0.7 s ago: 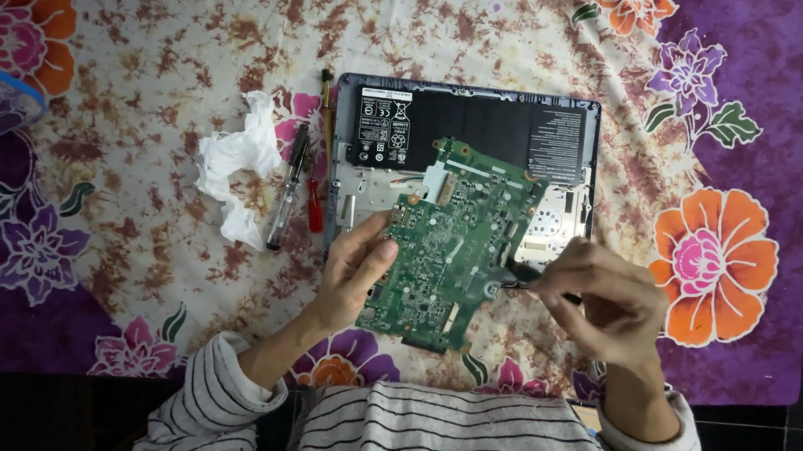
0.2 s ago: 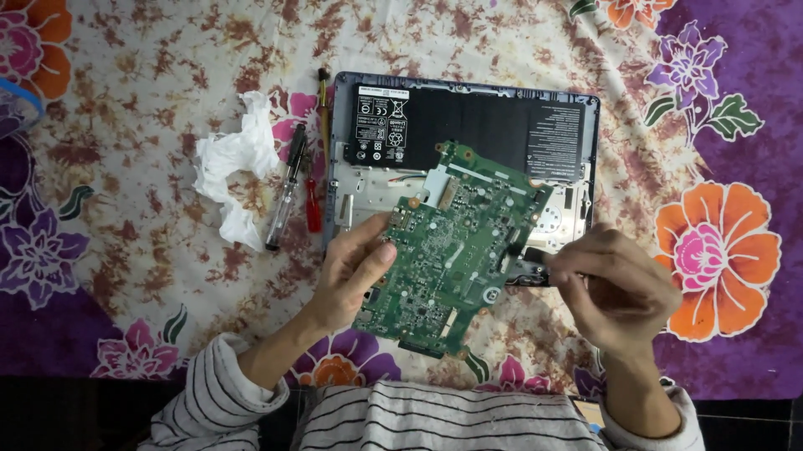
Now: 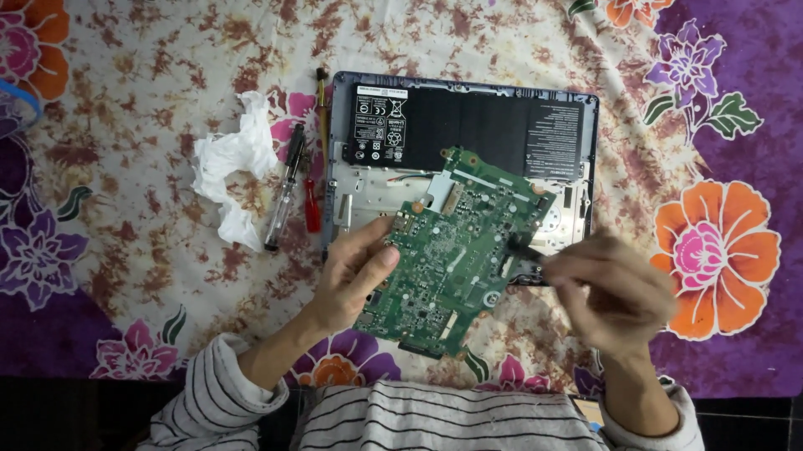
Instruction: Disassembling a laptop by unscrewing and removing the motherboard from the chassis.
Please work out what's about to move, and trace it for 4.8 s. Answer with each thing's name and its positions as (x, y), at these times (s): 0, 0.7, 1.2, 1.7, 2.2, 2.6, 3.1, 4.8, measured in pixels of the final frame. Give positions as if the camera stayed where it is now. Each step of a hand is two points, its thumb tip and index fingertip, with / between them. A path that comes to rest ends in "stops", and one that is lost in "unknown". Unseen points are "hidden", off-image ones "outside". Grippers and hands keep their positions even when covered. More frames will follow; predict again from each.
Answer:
green laptop motherboard: (453, 252) (454, 251) (456, 256) (455, 255) (459, 259) (458, 256) (460, 234) (457, 232)
small black cleaning brush: (540, 257) (560, 243) (551, 263) (547, 252) (566, 235) (534, 245) (555, 230) (451, 226)
left hand: (392, 255)/(412, 219) (398, 256)/(421, 240) (402, 263)/(424, 247) (403, 265)/(422, 256) (406, 271)/(417, 274) (407, 267)/(431, 235) (433, 289)/(417, 234) (438, 286)/(418, 221)
right hand: (564, 272)/(555, 276) (568, 245)/(572, 256) (575, 276)/(568, 281) (555, 256)/(554, 259) (567, 252)/(577, 246) (539, 266)/(547, 260) (567, 250)/(578, 247) (482, 216)/(507, 225)

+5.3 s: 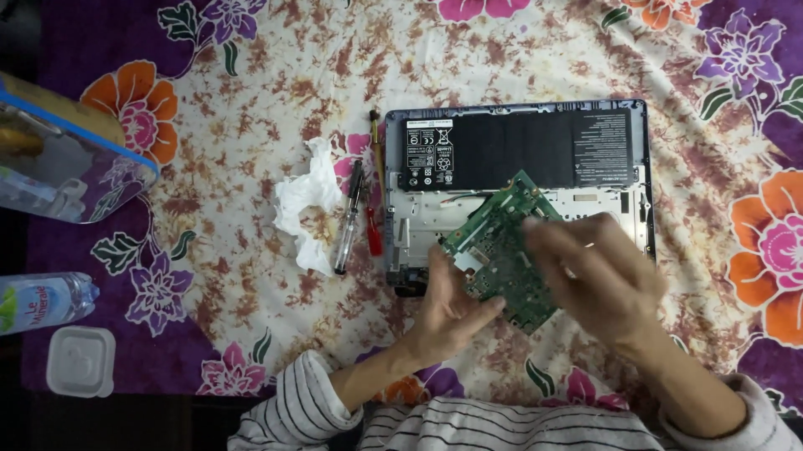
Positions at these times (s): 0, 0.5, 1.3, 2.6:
green laptop motherboard: (511, 253) (510, 253) (501, 247) (476, 228)
small black cleaning brush: (527, 224) (539, 217) (517, 237) (511, 243)
left hand: (497, 306)/(439, 244) (494, 306)/(437, 242) (487, 303)/(427, 240) (467, 288)/(397, 230)
right hand: (528, 239)/(523, 242) (539, 235)/(543, 245) (521, 258)/(522, 262) (527, 258)/(523, 266)

